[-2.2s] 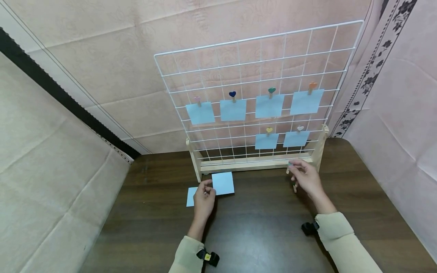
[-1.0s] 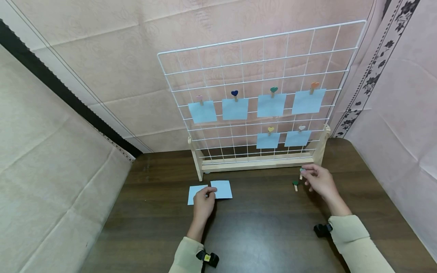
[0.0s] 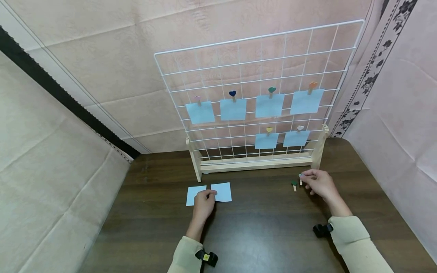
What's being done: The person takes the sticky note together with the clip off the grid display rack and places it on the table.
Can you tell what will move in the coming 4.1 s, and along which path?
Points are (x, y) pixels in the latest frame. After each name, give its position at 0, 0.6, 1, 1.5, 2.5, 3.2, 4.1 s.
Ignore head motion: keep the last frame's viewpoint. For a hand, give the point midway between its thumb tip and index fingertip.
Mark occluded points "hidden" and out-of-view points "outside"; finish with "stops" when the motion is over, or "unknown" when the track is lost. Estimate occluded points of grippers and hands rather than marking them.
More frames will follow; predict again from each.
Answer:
left hand: (214, 193) (214, 193) (215, 193) (215, 194) (214, 194) (216, 193) (223, 185)
right hand: (299, 176) (299, 178) (299, 180) (299, 182) (299, 179) (297, 173) (288, 164)

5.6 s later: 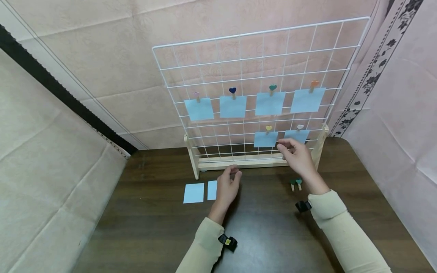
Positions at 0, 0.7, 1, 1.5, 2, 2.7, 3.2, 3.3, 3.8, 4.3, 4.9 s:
left hand: (238, 169) (244, 163) (245, 161) (247, 155) (246, 149) (251, 144) (255, 143) (255, 143) (254, 142) (254, 143) (250, 147)
right hand: (277, 143) (276, 139) (275, 136) (273, 132) (271, 129) (266, 126) stops

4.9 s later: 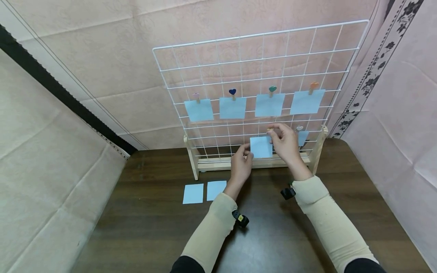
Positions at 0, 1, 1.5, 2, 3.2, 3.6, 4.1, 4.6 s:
light blue sticky note: (262, 147) (256, 154) (254, 157) (254, 161) (251, 171) (250, 174) (248, 177) (247, 179)
yellow heart clip: (270, 132) (276, 137) (280, 141) (283, 144) (296, 157) (298, 163) (300, 166) (304, 171)
left hand: (250, 148) (245, 157) (243, 160) (243, 163) (240, 172) (240, 176) (237, 178) (235, 180)
right hand: (267, 128) (274, 133) (278, 137) (282, 140) (295, 154) (297, 158) (299, 162) (304, 167)

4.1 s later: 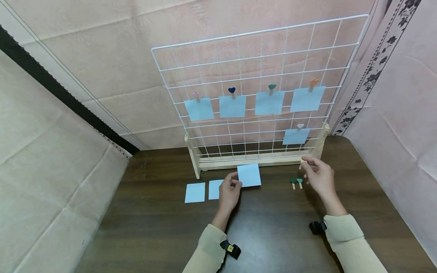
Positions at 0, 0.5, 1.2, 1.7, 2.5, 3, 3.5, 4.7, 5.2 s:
light blue sticky note: (249, 175) (248, 177) (244, 182) (242, 186) (242, 187) (242, 187) (241, 187) (236, 185) (236, 185)
yellow heart clip: (302, 164) (306, 169) (308, 175) (308, 176) (310, 178) (308, 181) stops
left hand: (239, 177) (237, 179) (234, 186) (234, 187) (233, 192) (230, 192) (230, 192) (237, 193) (247, 187)
right hand: (301, 160) (305, 165) (306, 170) (306, 171) (308, 174) (305, 178) (304, 181) (303, 170) (300, 166)

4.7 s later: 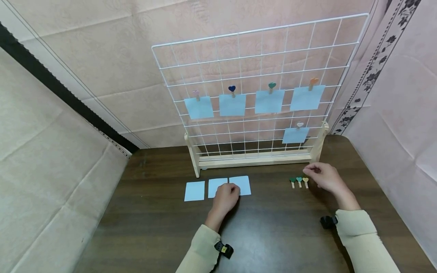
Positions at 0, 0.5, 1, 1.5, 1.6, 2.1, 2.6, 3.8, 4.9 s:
left hand: (236, 192) (247, 185) (255, 178) (263, 169) (263, 167) (268, 156) (274, 145) (282, 139) (280, 138)
right hand: (302, 169) (300, 165) (300, 157) (302, 149) (302, 147) (302, 134) (301, 125) (295, 123) (300, 125)

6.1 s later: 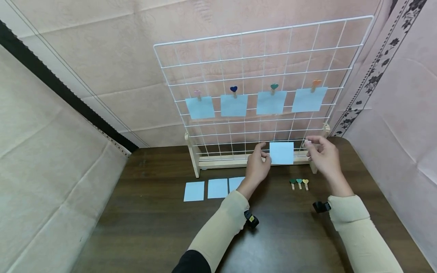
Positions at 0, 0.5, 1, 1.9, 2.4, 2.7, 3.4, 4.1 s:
light blue sticky note: (281, 153) (275, 157) (272, 161) (266, 171) (266, 175) (264, 176) (262, 182) (261, 184)
pale pink heart clip: (307, 144) (306, 150) (308, 154) (309, 162) (310, 167) (310, 170) (313, 181) (313, 182)
left hand: (265, 149) (260, 154) (257, 158) (252, 167) (253, 173) (253, 177) (253, 183) (253, 184)
right hand: (305, 140) (303, 145) (306, 150) (308, 160) (309, 163) (309, 167) (311, 178) (311, 180)

